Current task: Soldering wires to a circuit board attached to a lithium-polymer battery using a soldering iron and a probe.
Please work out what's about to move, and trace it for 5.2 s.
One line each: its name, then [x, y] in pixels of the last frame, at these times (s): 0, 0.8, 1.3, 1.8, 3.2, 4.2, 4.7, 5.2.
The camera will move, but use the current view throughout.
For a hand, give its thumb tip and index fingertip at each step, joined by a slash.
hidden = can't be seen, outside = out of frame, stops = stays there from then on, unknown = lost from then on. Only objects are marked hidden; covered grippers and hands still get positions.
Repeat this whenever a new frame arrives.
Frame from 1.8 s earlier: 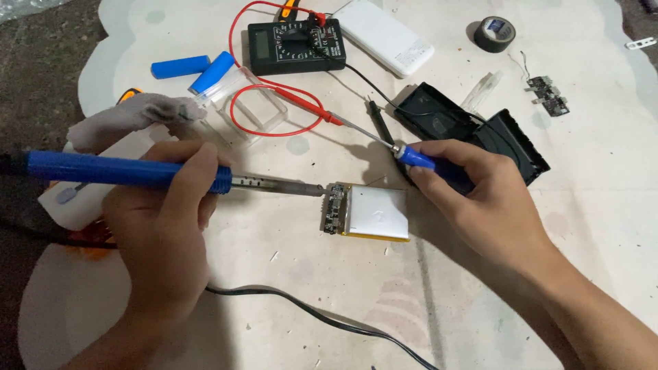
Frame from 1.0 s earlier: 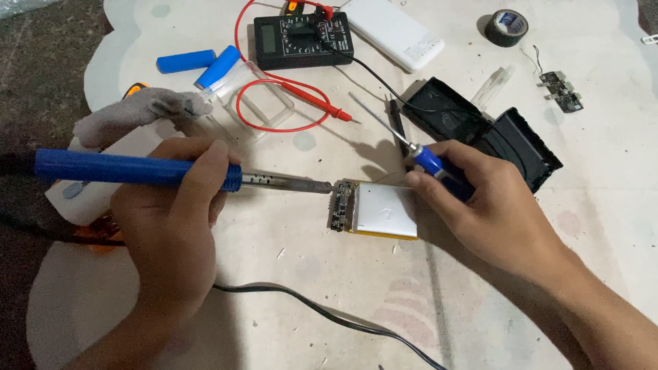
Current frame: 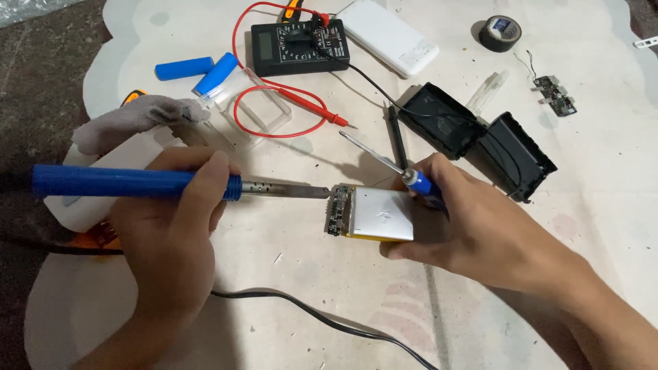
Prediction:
blue soldering iron: [177, 185] [165, 177] [231, 211] [279, 220] [279, 231] [280, 212] [304, 217] [309, 220]
blue-handled screwdriver: [411, 178] [427, 154] [446, 138] [424, 161] [458, 177] [426, 180] [414, 187] [417, 187]
silver and yellow lithium battery with attached circuit board: [374, 213] [375, 201] [384, 200] [361, 230] [362, 240] [376, 226] stops
left hand: [221, 160]/[227, 171] [202, 150]/[204, 152] [280, 187]/[279, 184] [369, 265]/[309, 213] [363, 257]/[305, 197] [342, 249]/[313, 190] [332, 272]/[332, 190] [337, 269]/[336, 193]
right hand: [394, 257]/[407, 193] [391, 230]/[417, 191] [413, 211]/[428, 174] [389, 234]/[415, 205] [385, 260]/[438, 224] [389, 261]/[430, 213] [382, 261]/[379, 195] [384, 260]/[386, 198]

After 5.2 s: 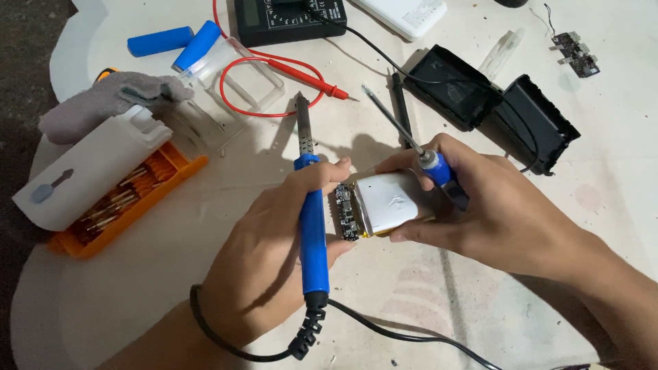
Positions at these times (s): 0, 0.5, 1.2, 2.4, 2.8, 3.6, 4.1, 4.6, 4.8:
blue soldering iron: [311, 202] [268, 204] [259, 199] [267, 195] [273, 200] [280, 204] [276, 197] [280, 205] [283, 205]
blue-handled screwdriver: [430, 160] [459, 129] [443, 145] [437, 155] [433, 160] [440, 162] [436, 156] stops
silver and yellow lithium battery with attached circuit board: [383, 203] [392, 204] [394, 212] [390, 223] stops
left hand: [345, 253]/[340, 171] [349, 221]/[312, 158] [333, 206]/[328, 147] [346, 210]/[333, 144] [342, 214]/[340, 151] [347, 214]/[326, 152] [342, 215]/[346, 148] [343, 219]/[318, 156] [352, 222]/[320, 162]
right hand: [395, 241]/[396, 174] [410, 201]/[456, 177] [406, 186]/[441, 204] [400, 189]/[405, 214] [397, 198]/[408, 221] [399, 224]/[448, 214] [397, 216]/[443, 205] [398, 223]/[443, 210] [399, 222]/[443, 210]

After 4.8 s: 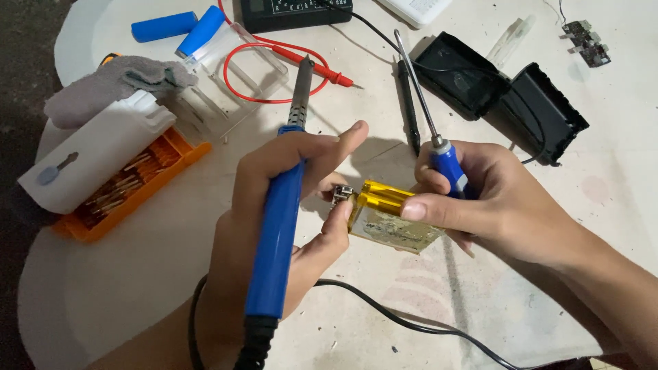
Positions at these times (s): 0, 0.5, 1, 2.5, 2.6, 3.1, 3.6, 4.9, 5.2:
blue soldering iron: [285, 190] [281, 185] [267, 184] [145, 138] [152, 139] stops
blue-handled screwdriver: [440, 147] [441, 146] [452, 124] [459, 122] [458, 123] [455, 124] [455, 125] [422, 134] [420, 136]
silver and yellow lithium battery with attached circuit board: [392, 216] [392, 213] [386, 194] [392, 182] stops
left hand: [355, 209]/[323, 146] [352, 209]/[331, 136] [354, 203]/[310, 144] [167, 106]/[199, 136] [177, 108]/[200, 134] [182, 109]/[212, 133] [182, 107]/[215, 135] [180, 108]/[209, 131] [180, 108]/[208, 130]
right hand: [402, 211]/[447, 198] [398, 210]/[445, 196] [399, 207]/[453, 176] [398, 192]/[442, 166] [394, 190]/[454, 171] [399, 193]/[456, 168] [399, 193]/[454, 169] [409, 169]/[403, 149] [407, 171]/[401, 151]

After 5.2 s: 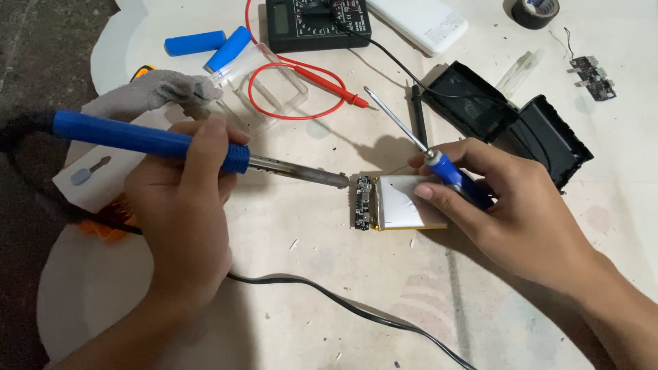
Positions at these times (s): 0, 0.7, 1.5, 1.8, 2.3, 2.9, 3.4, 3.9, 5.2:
blue soldering iron: [191, 149] [192, 147] [191, 147] [190, 146] [182, 147] [185, 148] [174, 144] [185, 147] [184, 149]
blue-handled screwdriver: [434, 158] [432, 161] [429, 165] [428, 165] [421, 170] stops
left hand: [215, 121]/[238, 142] [215, 120]/[241, 144] [212, 117]/[238, 142] [213, 119]/[238, 142] [206, 117]/[230, 146] [209, 119]/[235, 143] [196, 113]/[216, 138] [208, 117]/[233, 145] [209, 119]/[233, 145]
right hand: [420, 190]/[415, 171] [420, 192]/[415, 175] [420, 195]/[417, 174] stops

